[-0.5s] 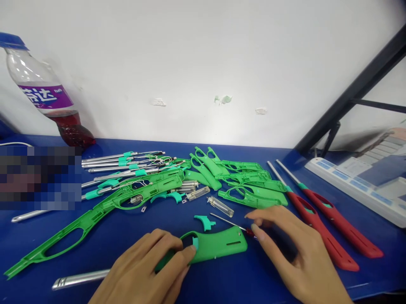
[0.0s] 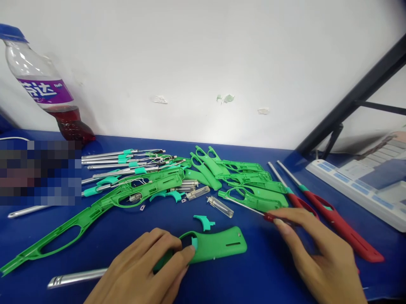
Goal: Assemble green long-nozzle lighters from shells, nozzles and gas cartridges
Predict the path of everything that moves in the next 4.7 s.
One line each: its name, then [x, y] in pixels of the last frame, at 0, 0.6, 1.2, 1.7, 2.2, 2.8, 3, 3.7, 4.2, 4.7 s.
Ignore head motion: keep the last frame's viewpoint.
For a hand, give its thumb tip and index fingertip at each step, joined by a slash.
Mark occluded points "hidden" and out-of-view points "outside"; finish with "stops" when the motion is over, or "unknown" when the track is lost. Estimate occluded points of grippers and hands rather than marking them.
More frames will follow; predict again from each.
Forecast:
screwdriver with red and clear handle: [269, 217] [304, 226] [284, 224] [280, 224] [275, 226] [268, 230] [269, 224] [274, 229] [270, 226] [270, 226]
left hand: [178, 261]/[196, 250] [180, 259]/[196, 249] [181, 262]/[196, 250] [177, 264]/[197, 250] [172, 266]/[197, 251] [179, 268]/[198, 251] [171, 268]/[198, 252] [173, 265]/[198, 253] stops
right hand: [276, 223]/[269, 218] [342, 223]/[326, 220] [306, 219]/[295, 218] [275, 216]/[275, 213] [256, 220]/[273, 204] [250, 223]/[274, 208] [277, 228]/[285, 198] [261, 228]/[288, 211] [271, 227]/[300, 208] [272, 224]/[301, 205]

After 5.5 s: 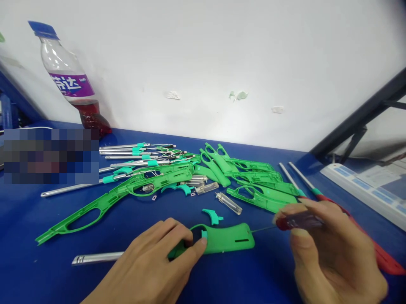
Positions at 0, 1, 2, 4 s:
screwdriver with red and clear handle: [283, 223] [286, 226] [285, 226] [286, 214]
right hand: [283, 226]/[309, 205] [287, 229]/[304, 208] [294, 226]/[314, 196] [291, 212]/[326, 199]

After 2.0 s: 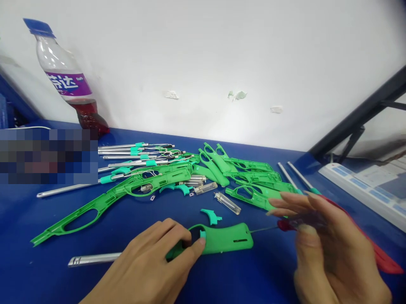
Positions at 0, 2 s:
screwdriver with red and clear handle: [284, 225] [285, 213]
right hand: [293, 225]/[314, 195] [290, 211]/[325, 198]

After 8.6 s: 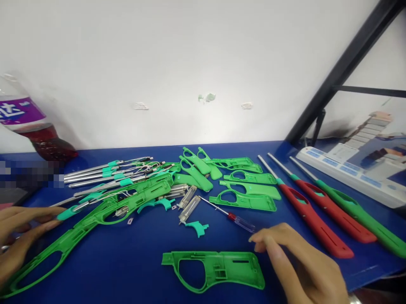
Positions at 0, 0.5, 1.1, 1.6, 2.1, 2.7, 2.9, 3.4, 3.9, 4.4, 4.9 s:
metal nozzle with teal collar and wires: hidden hidden [154, 277] [149, 266] [148, 262] [152, 263] [151, 264] [147, 261] [148, 262] [151, 261] [159, 262]

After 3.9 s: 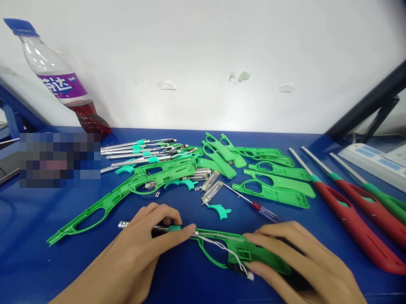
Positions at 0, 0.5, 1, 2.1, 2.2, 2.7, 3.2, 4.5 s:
green lighter shell half: [237, 249] [240, 251] [242, 248] [247, 253] [247, 255] [250, 257] stops
metal nozzle with teal collar and wires: [175, 229] [178, 228] [201, 234] stops
teal plastic trigger: [220, 211] [220, 211] [220, 211] [220, 247] [221, 254] [228, 256] [234, 252] [234, 251]
left hand: [161, 230]/[203, 229] [160, 230]/[199, 228] [183, 222]/[204, 210] [187, 239]/[203, 245] [191, 243]/[210, 249] [198, 243]/[213, 248] [210, 236]/[218, 246] [203, 239]/[226, 240]
right hand: [255, 260]/[249, 241] [259, 266]/[251, 261] [257, 263]/[253, 260] [264, 258]/[255, 259] [266, 261]/[256, 261] [273, 262]/[254, 262] [271, 269]/[253, 266] [278, 263]/[259, 265]

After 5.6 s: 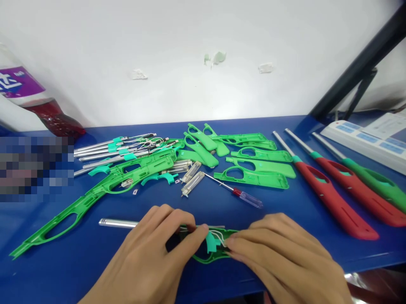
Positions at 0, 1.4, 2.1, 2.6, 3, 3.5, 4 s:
left hand: [177, 235]/[207, 232] [199, 245]/[210, 234] [198, 244]/[211, 235] [194, 243]/[210, 233] [191, 239]/[207, 231] [191, 242]/[206, 232] [188, 240]/[209, 232]
right hand: [243, 248]/[231, 250] [232, 251]/[229, 253] [234, 245]/[232, 253] [235, 246]/[230, 254] [228, 246]/[224, 251] [231, 243]/[223, 251] [229, 239]/[228, 257]

